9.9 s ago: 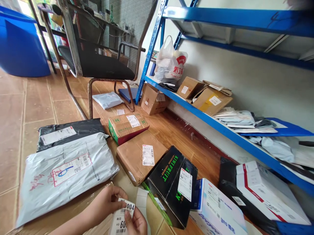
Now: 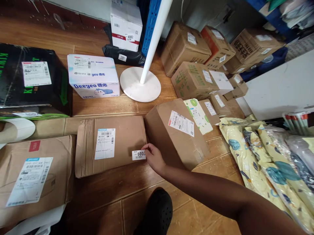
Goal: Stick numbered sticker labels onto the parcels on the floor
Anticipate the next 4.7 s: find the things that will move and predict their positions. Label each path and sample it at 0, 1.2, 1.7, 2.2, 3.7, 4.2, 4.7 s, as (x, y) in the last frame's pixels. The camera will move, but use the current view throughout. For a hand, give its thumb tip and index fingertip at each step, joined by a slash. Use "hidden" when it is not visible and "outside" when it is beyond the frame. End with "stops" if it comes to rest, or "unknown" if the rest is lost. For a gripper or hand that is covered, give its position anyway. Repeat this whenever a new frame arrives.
number sticker 6006: hidden hidden hidden (6, 227) (26, 219) (76, 181) (78, 199)
right hand: (146, 150)/(143, 150) (121, 142)/(122, 136) (96, 189)/(94, 188) (18, 221)/(17, 209) (26, 210)/(40, 204) (76, 174)/(80, 175) (76, 205)/(80, 199)

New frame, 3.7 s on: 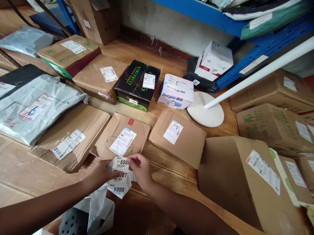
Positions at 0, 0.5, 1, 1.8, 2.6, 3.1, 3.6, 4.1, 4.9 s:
long strip of numbered labels: (119, 178) (113, 188) (108, 197) (103, 198) (99, 188) (100, 189) (93, 194) (79, 187) (64, 201)
number sticker 6006: (122, 163) (144, 159) (143, 172) (126, 182) hidden hidden hidden hidden hidden
number sticker 6007: hidden hidden hidden hidden hidden hidden hidden (82, 173) (67, 183)
right hand: (127, 158)/(129, 159) (146, 153)/(146, 156) (141, 176)/(144, 174) (125, 175)/(122, 176) (130, 171)/(130, 181) (130, 168)/(127, 167) (136, 165)/(137, 163) (82, 169)/(84, 169) (69, 183)/(70, 182)

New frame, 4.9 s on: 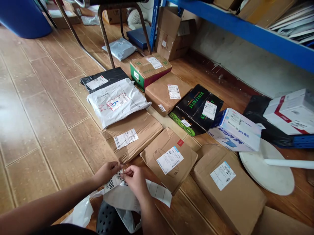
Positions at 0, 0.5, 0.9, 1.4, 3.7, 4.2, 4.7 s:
long strip of numbered labels: (118, 189) (104, 177) (108, 174) (108, 172) hidden hidden hidden
number sticker 6007: (121, 174) (108, 159) hidden hidden hidden hidden hidden
left hand: (126, 168)/(115, 172) (102, 165)/(100, 165) (110, 164)/(110, 163) (110, 165)/(110, 163) unknown
right hand: (122, 174)/(123, 174) (111, 161)/(110, 161) (112, 159)/(113, 159) (118, 153)/(116, 149) unknown

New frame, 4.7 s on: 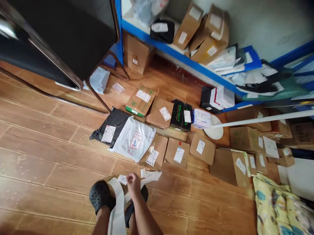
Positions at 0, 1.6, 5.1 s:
right hand: (126, 178)/(125, 179) (91, 216)/(99, 212) unknown

